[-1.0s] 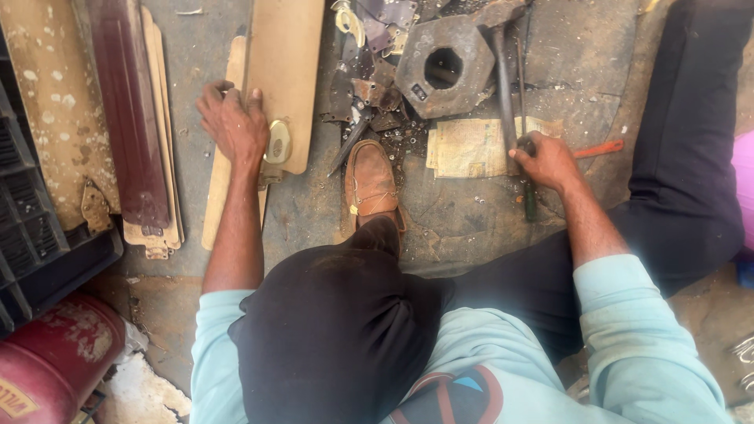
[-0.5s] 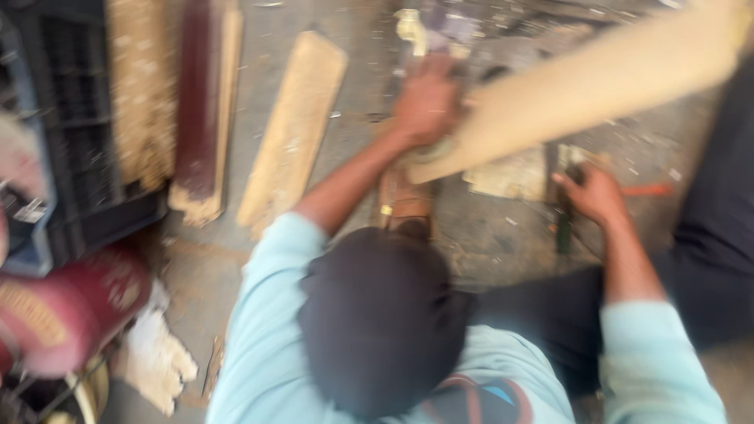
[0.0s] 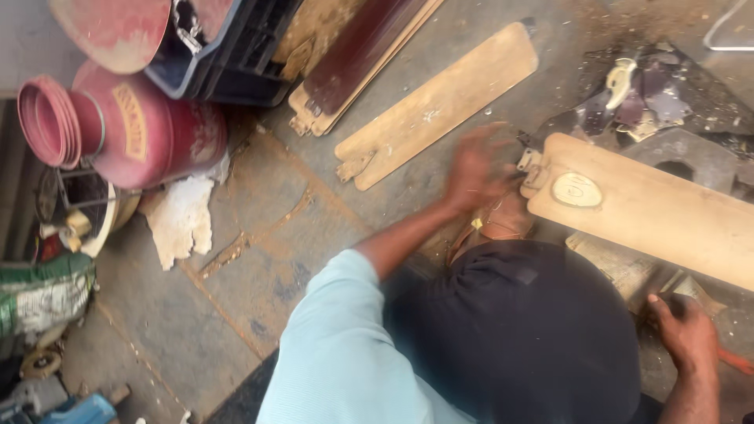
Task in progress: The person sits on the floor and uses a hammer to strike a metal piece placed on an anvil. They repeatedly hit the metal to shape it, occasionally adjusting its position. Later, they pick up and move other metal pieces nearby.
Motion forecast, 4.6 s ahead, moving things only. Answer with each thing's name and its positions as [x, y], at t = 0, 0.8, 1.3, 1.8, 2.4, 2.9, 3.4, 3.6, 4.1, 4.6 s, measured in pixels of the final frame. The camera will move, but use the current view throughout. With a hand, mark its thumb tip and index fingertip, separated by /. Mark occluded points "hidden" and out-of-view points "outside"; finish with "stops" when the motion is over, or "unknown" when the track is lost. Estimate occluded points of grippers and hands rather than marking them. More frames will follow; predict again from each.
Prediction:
tan fan blade with oval emblem: [438, 106] [451, 96] [434, 65] outside [689, 234] stops
dark maroon fan blades: [363, 41] [363, 41] [363, 41] [363, 41] [363, 41] [370, 39] [368, 20] outside outside outside
left hand: [512, 169]/[510, 141] [388, 170]/[374, 142] [372, 102]/[374, 98] [603, 136]/[594, 133] [505, 143]/[505, 121] [358, 104]/[340, 81] [326, 64]/[327, 63] [347, 22]/[339, 29] outside outside
right hand: [651, 296]/[677, 297] [657, 298]/[682, 299] [660, 299]/[686, 298] [676, 310]/[690, 313] [654, 301]/[674, 305] unknown

